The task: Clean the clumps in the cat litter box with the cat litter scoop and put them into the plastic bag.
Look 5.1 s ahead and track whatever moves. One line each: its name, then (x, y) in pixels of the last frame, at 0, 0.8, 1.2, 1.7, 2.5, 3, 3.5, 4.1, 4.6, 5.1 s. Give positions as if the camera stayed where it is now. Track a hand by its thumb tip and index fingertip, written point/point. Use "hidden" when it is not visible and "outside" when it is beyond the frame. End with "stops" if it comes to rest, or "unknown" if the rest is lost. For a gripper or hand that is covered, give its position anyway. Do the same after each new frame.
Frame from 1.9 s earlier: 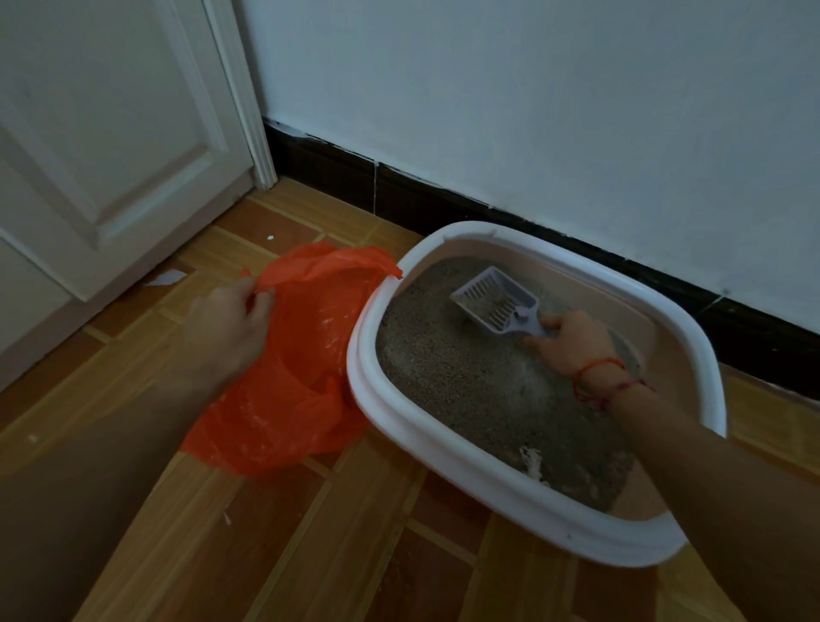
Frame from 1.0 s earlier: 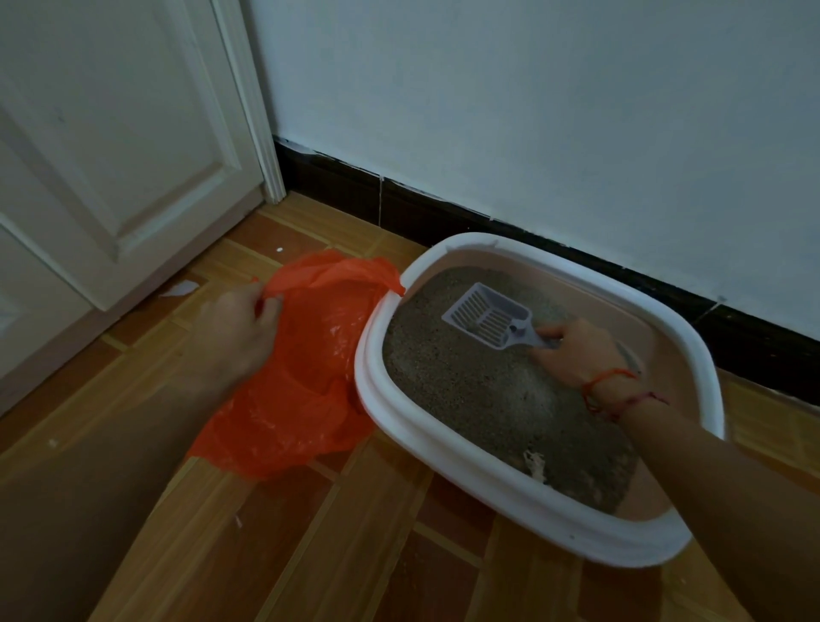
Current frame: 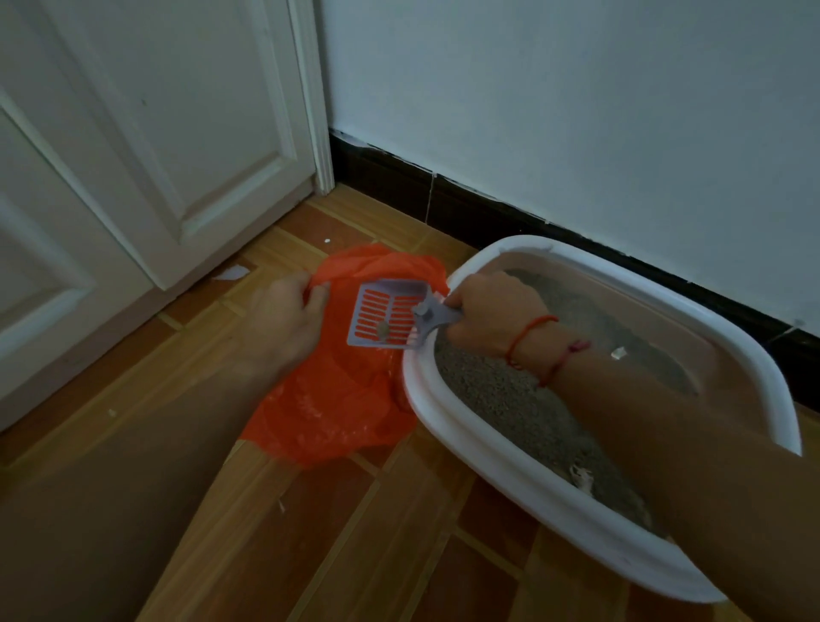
lavender slotted litter scoop: (397, 314) (372, 332) (507, 322) (643, 377) (587, 411) (556, 371) (559, 345) (552, 346) (508, 330) (395, 324)
orange plastic bag: (341, 364) (331, 370) (359, 361) (368, 363) (367, 362) (359, 364) (356, 362) (358, 363) (355, 361) (337, 365)
small gray litter clump: hidden hidden hidden hidden hidden hidden hidden (526, 348) (485, 339) (382, 336)
left hand: (323, 272)/(325, 294) (310, 272)/(310, 294) (361, 283)/(352, 313) (379, 289)/(365, 315) (370, 289)/(359, 317) (358, 285)/(351, 315) (350, 283)/(346, 311) (355, 285)/(353, 313) (347, 283)/(343, 306) (326, 282)/(321, 303)
right hand: (444, 318)/(448, 308) (420, 334)/(423, 326) (560, 344)/(560, 346) (693, 383)/(709, 381) (619, 420)/(631, 424) (592, 397)/(589, 392) (589, 382)/(591, 375) (589, 376)/(587, 368) (556, 362)/(549, 346) (445, 324)/(451, 319)

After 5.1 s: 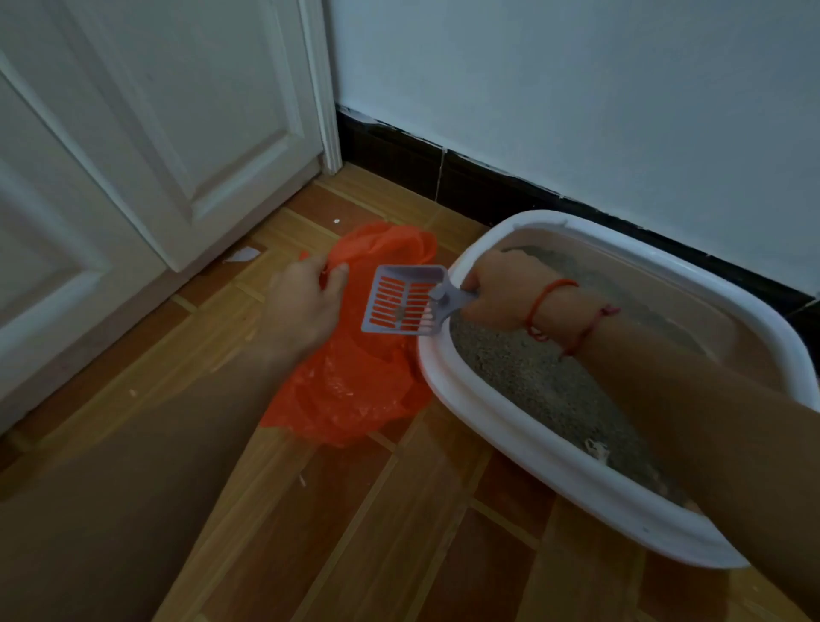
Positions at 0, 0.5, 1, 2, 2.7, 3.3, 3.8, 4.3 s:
lavender slotted litter scoop: (411, 300) (369, 313) (416, 313) (683, 358) (620, 326) (600, 295) (581, 299) (550, 297)
small shiny white scrap: (633, 329) (633, 329) (633, 329) (633, 329) (618, 321) (602, 298) (582, 298) (543, 290)
left hand: (343, 257)/(338, 279) (317, 257)/(319, 281) (338, 257)/(340, 278) (331, 247)/(333, 266) (352, 259)/(352, 282) (364, 268)/(355, 280) (361, 277)/(350, 299) (337, 272)/(331, 305)
right hand: (462, 299)/(468, 294) (406, 293)/(407, 293) (465, 332)/(469, 321) (715, 349)/(733, 347) (636, 337)/(649, 350) (617, 326)/(627, 335) (603, 334)/(609, 330) (588, 336)/(588, 321)

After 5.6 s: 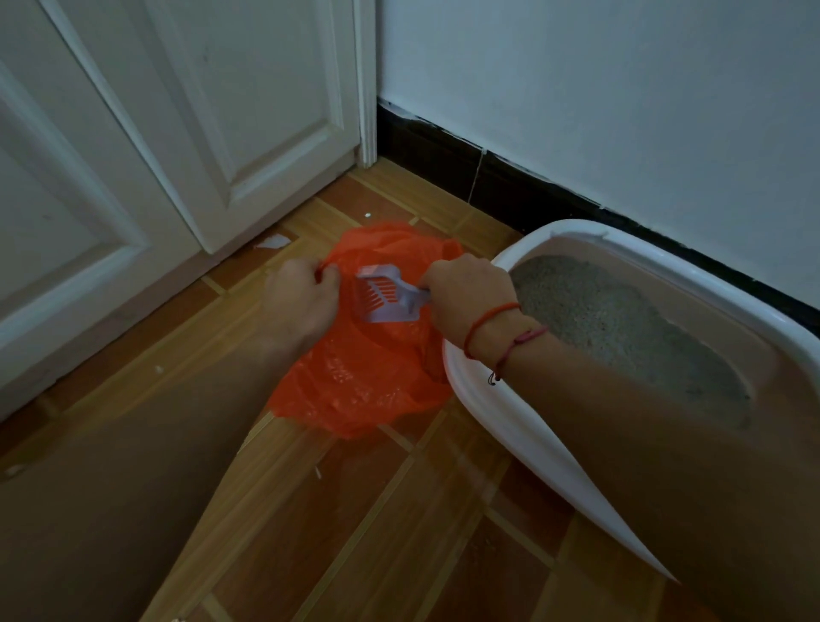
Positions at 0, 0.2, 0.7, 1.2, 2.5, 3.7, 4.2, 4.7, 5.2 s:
lavender slotted litter scoop: (391, 295) (399, 304) (551, 302) (728, 467) (576, 385) (594, 368) (582, 366) (534, 327) (422, 302)
orange plastic bag: (369, 336) (368, 338) (399, 337) (410, 338) (402, 341) (402, 337) (399, 336) (394, 334) (366, 329)
crumpled white paper scrap: (627, 475) (627, 475) (627, 475) (627, 475) (559, 375) (584, 375) (569, 375) (521, 337) (417, 316)
left hand: (331, 257)/(331, 288) (333, 255)/(334, 287) (381, 262)/(377, 293) (403, 267)/(393, 298) (383, 273)/(377, 295) (383, 266)/(374, 302) (381, 263)/(374, 293) (366, 258)/(366, 287) (330, 248)/(328, 276)
right hand: (431, 278)/(430, 286) (444, 297)/(444, 300) (608, 318)/(611, 319) (815, 464)/outside (592, 416)/(602, 426) (628, 415)/(637, 416) (616, 410)/(628, 406) (577, 362)/(585, 357) (468, 310)/(473, 310)

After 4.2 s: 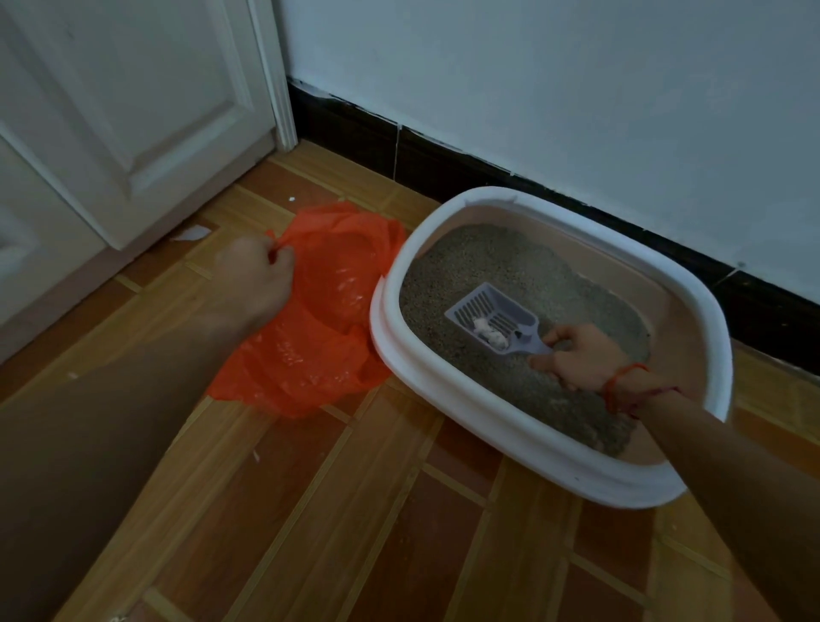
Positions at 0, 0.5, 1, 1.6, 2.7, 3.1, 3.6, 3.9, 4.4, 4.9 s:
lavender slotted litter scoop: (497, 322) (440, 286) (331, 273) (278, 266) (569, 325) (522, 325) (493, 313) (504, 304) (529, 300) (526, 296)
orange plastic bag: (316, 310) (310, 308) (281, 307) (272, 315) (312, 316) stops
crumpled white paper scrap: (489, 332) (434, 299) (332, 290) hidden hidden hidden hidden hidden hidden hidden
left hand: (288, 239)/(287, 270) (271, 235)/(275, 265) (232, 228)/(237, 257) (217, 231)/(222, 265) (288, 240)/(283, 273) (288, 253)/(281, 278) (282, 259)/(277, 281) (289, 253)/(289, 283) (290, 251)/(286, 280) (285, 249)/(280, 274)
right hand: (528, 357)/(538, 353) (482, 315)/(488, 310) (381, 278)/(388, 279) (324, 255)/(334, 258) (611, 313)/(627, 313) (540, 329)/(557, 337) (506, 324)/(509, 323) (528, 320)/(532, 310) (563, 327)/(565, 316) (562, 323)/(565, 313)

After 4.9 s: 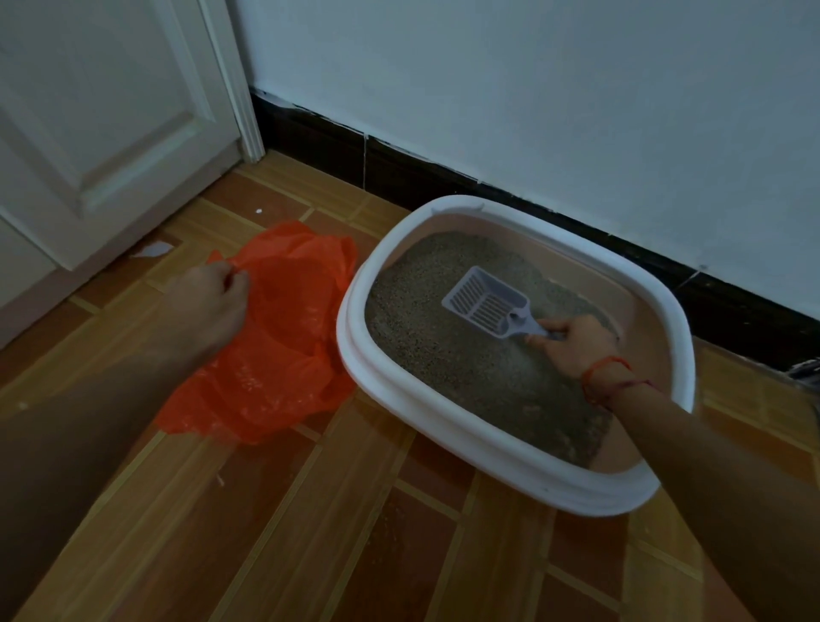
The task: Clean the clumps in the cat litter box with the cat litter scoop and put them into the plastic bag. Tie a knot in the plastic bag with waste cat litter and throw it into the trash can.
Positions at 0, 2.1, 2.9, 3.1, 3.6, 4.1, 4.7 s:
lavender slotted litter scoop: (493, 305) (280, 231) (269, 255) (256, 250) stops
orange plastic bag: (269, 333) (110, 330) (118, 330) (109, 331) (104, 334) (97, 349) (68, 321)
crumpled white paper scrap: hidden (99, 350) (100, 352) (91, 350) (83, 353) (77, 370) hidden
left hand: (242, 267)/(239, 292) outside outside/(5, 293) outside (26, 287)/outside (159, 411)/(132, 391) outside
right hand: (530, 331)/(534, 320) (303, 308)/(293, 299) (279, 302)/(291, 288) (182, 306)/(199, 291) (165, 262)/(194, 279) (141, 232)/(180, 254) (179, 171)/(174, 202)

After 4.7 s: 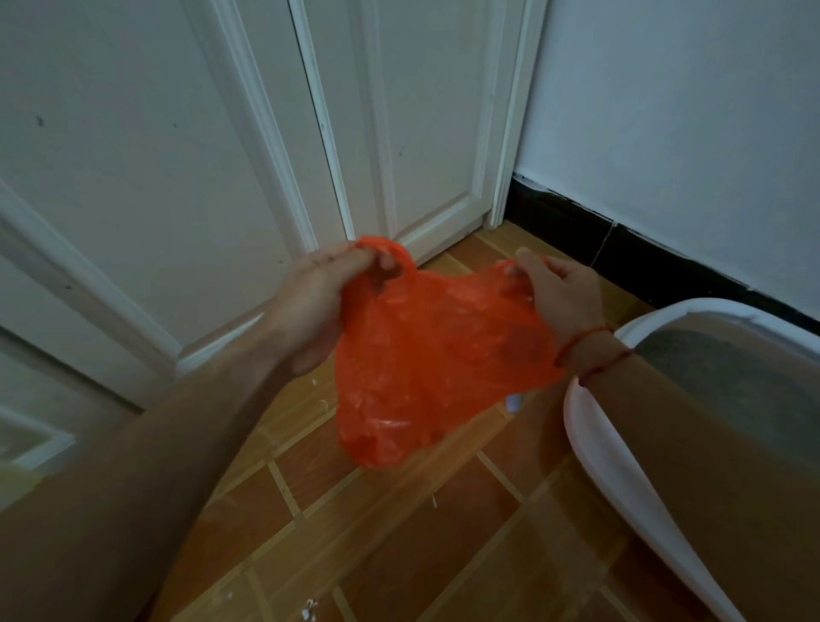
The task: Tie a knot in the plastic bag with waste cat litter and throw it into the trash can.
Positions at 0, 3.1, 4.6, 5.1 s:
orange plastic bag: (429, 350) (471, 414) (440, 386) (443, 341)
left hand: (381, 254)/(394, 273) (499, 360)/(494, 367) (446, 315)/(448, 315) (357, 324)/(352, 341)
right hand: (516, 254)/(502, 276) (488, 276)/(470, 301) (511, 277)/(499, 287) (557, 302)/(547, 324)

